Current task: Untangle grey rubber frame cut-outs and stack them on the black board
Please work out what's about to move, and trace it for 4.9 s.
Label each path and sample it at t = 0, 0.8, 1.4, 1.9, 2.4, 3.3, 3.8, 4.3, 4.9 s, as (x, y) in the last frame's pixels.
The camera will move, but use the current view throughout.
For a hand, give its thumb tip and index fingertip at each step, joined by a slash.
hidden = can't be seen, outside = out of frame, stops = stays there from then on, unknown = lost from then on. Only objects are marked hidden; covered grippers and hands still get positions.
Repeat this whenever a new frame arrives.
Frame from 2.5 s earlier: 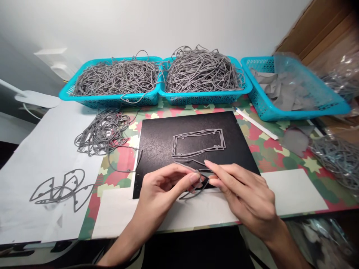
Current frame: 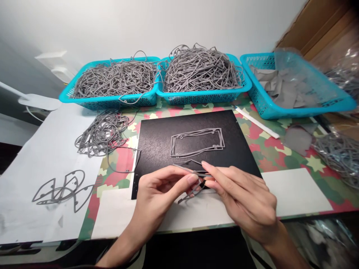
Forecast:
red-handled thread snips: (205, 175) (205, 175) (205, 175) (205, 177) (251, 163) (220, 191) (220, 194) (239, 210) (219, 217)
grey rubber frame cut-out: (191, 179) (190, 180) (190, 180) (190, 179) (191, 180) (196, 183) (196, 192) (202, 204) (185, 194)
left hand: (198, 177)/(197, 180) (196, 178)/(198, 183) (197, 179)/(199, 182) (197, 180)/(199, 188) (196, 182)/(194, 188) (199, 196)/(203, 197) (198, 212)/(214, 207) (203, 229)/(225, 221) (168, 212)/(159, 226)
right hand: (213, 180)/(204, 161) (212, 178)/(203, 164) (211, 179)/(202, 164) (213, 180)/(203, 167) (241, 157)/(240, 143) (199, 198)/(196, 188) (214, 201)/(202, 182) (233, 227)/(223, 210) (203, 229)/(209, 205)

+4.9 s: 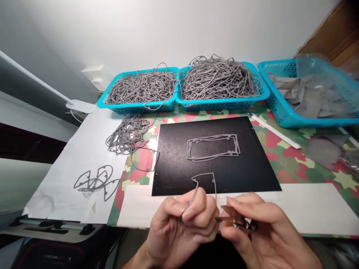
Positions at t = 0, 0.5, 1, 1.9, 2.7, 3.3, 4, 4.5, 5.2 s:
red-handled thread snips: (237, 220) (230, 223) (230, 222) (231, 219) (233, 220) (237, 221) (236, 222) (236, 223) (237, 225)
grey rubber frame cut-out: (204, 194) (204, 201) (207, 204) (208, 199) stops
left hand: (191, 208)/(180, 221) (200, 205)/(191, 218) (205, 211)/(204, 222) (207, 211)/(208, 222) (209, 211)/(205, 225) (210, 209)/(202, 222) (209, 207)/(200, 223) (209, 208)/(210, 215) (210, 208)/(206, 220)
right hand: (221, 230)/(228, 207) (225, 228)/(219, 212) unknown

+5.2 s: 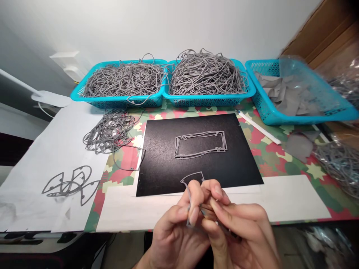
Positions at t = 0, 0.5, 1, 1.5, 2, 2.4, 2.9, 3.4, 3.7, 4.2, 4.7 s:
red-handled thread snips: (220, 222) (218, 220) (222, 221) (215, 214) (214, 213) (213, 212) (211, 211) (242, 198) (228, 200) (229, 227) (232, 229)
grey rubber frame cut-out: (193, 197) (192, 196) (192, 198) (190, 193) (190, 193) (188, 193) (188, 193) (190, 199) (197, 203) (200, 213) (203, 214)
left hand: (193, 208)/(189, 220) (188, 206)/(185, 218) (186, 192)/(179, 202) (188, 190)/(183, 197) (187, 190)/(191, 195) (187, 191)/(186, 195) (187, 192)/(186, 197) (189, 195)/(187, 204) (196, 205)/(205, 220) (200, 224)/(212, 228) (203, 228)/(221, 222)
right hand: (206, 217)/(208, 206) (203, 213)/(204, 206) (205, 211)/(209, 203) (200, 203)/(201, 197) (200, 202)/(200, 196) (200, 203)/(200, 196) (198, 202)/(198, 198) (226, 197)/(235, 188) (220, 204)/(218, 191) (216, 224)/(211, 214) (215, 227)/(213, 220)

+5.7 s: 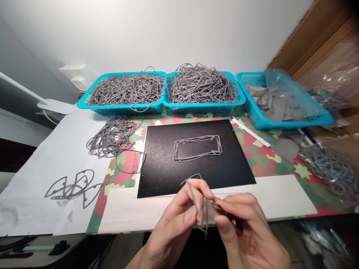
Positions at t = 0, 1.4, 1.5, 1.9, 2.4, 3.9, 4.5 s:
red-handled thread snips: (225, 214) (226, 220) (225, 220) (224, 220) (231, 181) (214, 182) (237, 154)
grey rubber frame cut-out: (197, 203) (199, 203) (198, 203) (196, 203) (194, 196) (181, 194) (198, 160)
left hand: (194, 210)/(204, 220) (196, 212)/(209, 212) (196, 212)/(208, 216) (193, 211)/(207, 210) (204, 213)/(194, 234) (154, 187)/(155, 188) (176, 151)/(171, 156)
right hand: (212, 211)/(211, 208) (210, 214)/(208, 210) (210, 213)/(208, 208) (209, 211)/(207, 209) (209, 177)/(202, 173) (202, 178)/(207, 183) (219, 146)/(221, 151)

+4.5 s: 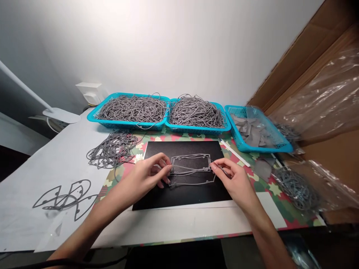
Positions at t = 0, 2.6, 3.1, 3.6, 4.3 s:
red-handled thread snips: (224, 171) (226, 158) (225, 158) (225, 160) (233, 156)
grey rubber frame cut-out: (192, 175) (191, 165) stops
grey rubber frame cut-out: (127, 172) (127, 172) (127, 172) (121, 179) (70, 103)
right hand: (210, 163)/(212, 168) (219, 156)/(221, 157) (219, 155)/(221, 157) (218, 156)/(220, 158) (224, 152)/(226, 155)

